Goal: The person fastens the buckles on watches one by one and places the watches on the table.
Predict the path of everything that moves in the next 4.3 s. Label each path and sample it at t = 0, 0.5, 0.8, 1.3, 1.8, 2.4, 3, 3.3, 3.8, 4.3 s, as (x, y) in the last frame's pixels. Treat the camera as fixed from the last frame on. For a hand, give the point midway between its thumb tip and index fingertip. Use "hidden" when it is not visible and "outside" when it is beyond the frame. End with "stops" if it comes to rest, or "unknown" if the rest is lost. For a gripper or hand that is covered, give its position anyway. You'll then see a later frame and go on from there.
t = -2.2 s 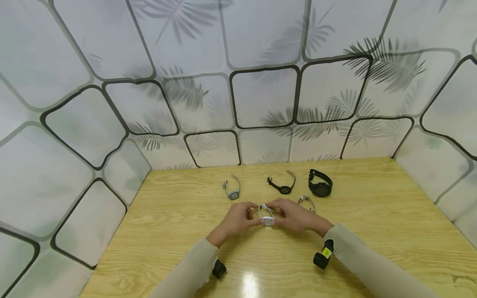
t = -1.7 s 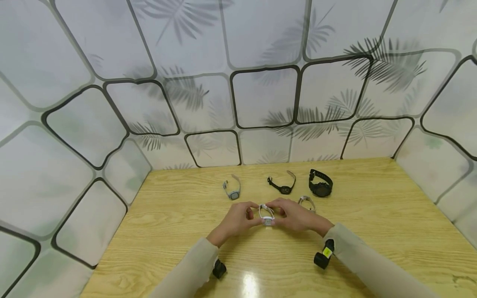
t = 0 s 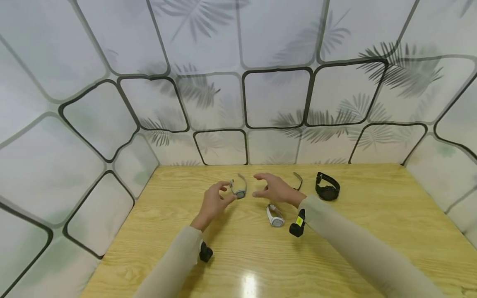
left hand: (233, 189) (233, 186) (234, 188) (235, 189) (236, 191) (235, 189) (239, 187) (240, 185) stops
right hand: (253, 184) (249, 184) (245, 186) (243, 188) (244, 189) (243, 187) (248, 183) stops

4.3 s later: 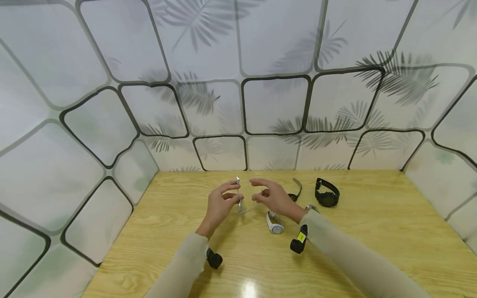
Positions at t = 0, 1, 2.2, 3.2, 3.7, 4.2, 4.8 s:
gray-blue wristwatch: (241, 204) (237, 199) (251, 199) (252, 203) (252, 209) stops
left hand: (242, 191) (232, 185) (243, 188) (245, 189) (243, 189) (242, 189) (243, 185)
right hand: (251, 187) (255, 206) (260, 179) (259, 181) (258, 186) (259, 188) (256, 191)

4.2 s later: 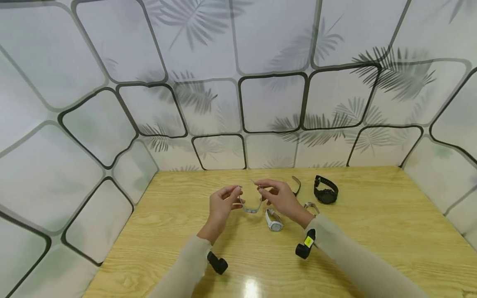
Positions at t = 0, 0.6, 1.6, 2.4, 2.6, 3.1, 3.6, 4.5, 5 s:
left hand: (241, 187) (241, 184) (247, 189) (247, 189) (249, 192) (247, 191) (250, 195) stops
right hand: (257, 186) (254, 189) (253, 190) (253, 193) (253, 196) (253, 198) (252, 200) (254, 201) (256, 186)

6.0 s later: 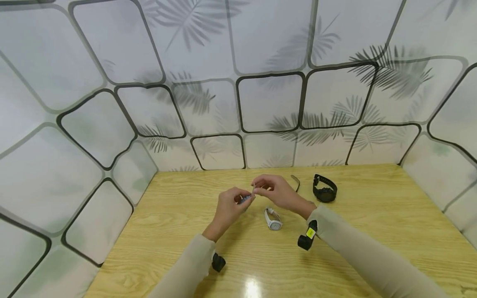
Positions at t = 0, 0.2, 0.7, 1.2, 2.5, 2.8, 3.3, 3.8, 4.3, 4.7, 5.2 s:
left hand: (253, 197) (252, 196) (252, 196) (253, 196) (250, 192) (247, 193) (243, 195) (249, 192) (250, 191) (252, 195) (253, 195)

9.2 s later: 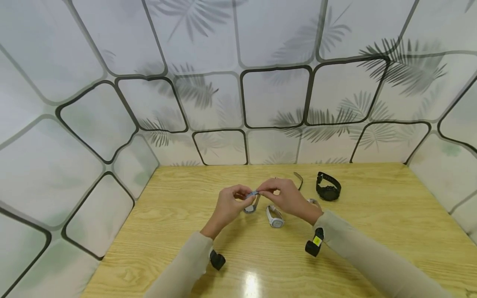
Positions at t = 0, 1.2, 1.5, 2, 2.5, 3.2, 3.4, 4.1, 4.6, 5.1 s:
gray-blue wristwatch: (252, 204) (252, 203) (251, 202) (250, 197) (250, 192) (253, 194) (253, 194) (252, 197) (250, 197) (246, 194)
left hand: (254, 195) (255, 195) (255, 196) (250, 187) (245, 179) (247, 183) (250, 190) (248, 194) (246, 195) (243, 191)
right hand: (258, 193) (257, 192) (256, 195) (254, 184) (252, 187) (252, 190) (253, 188) (253, 191) (251, 192) (247, 189)

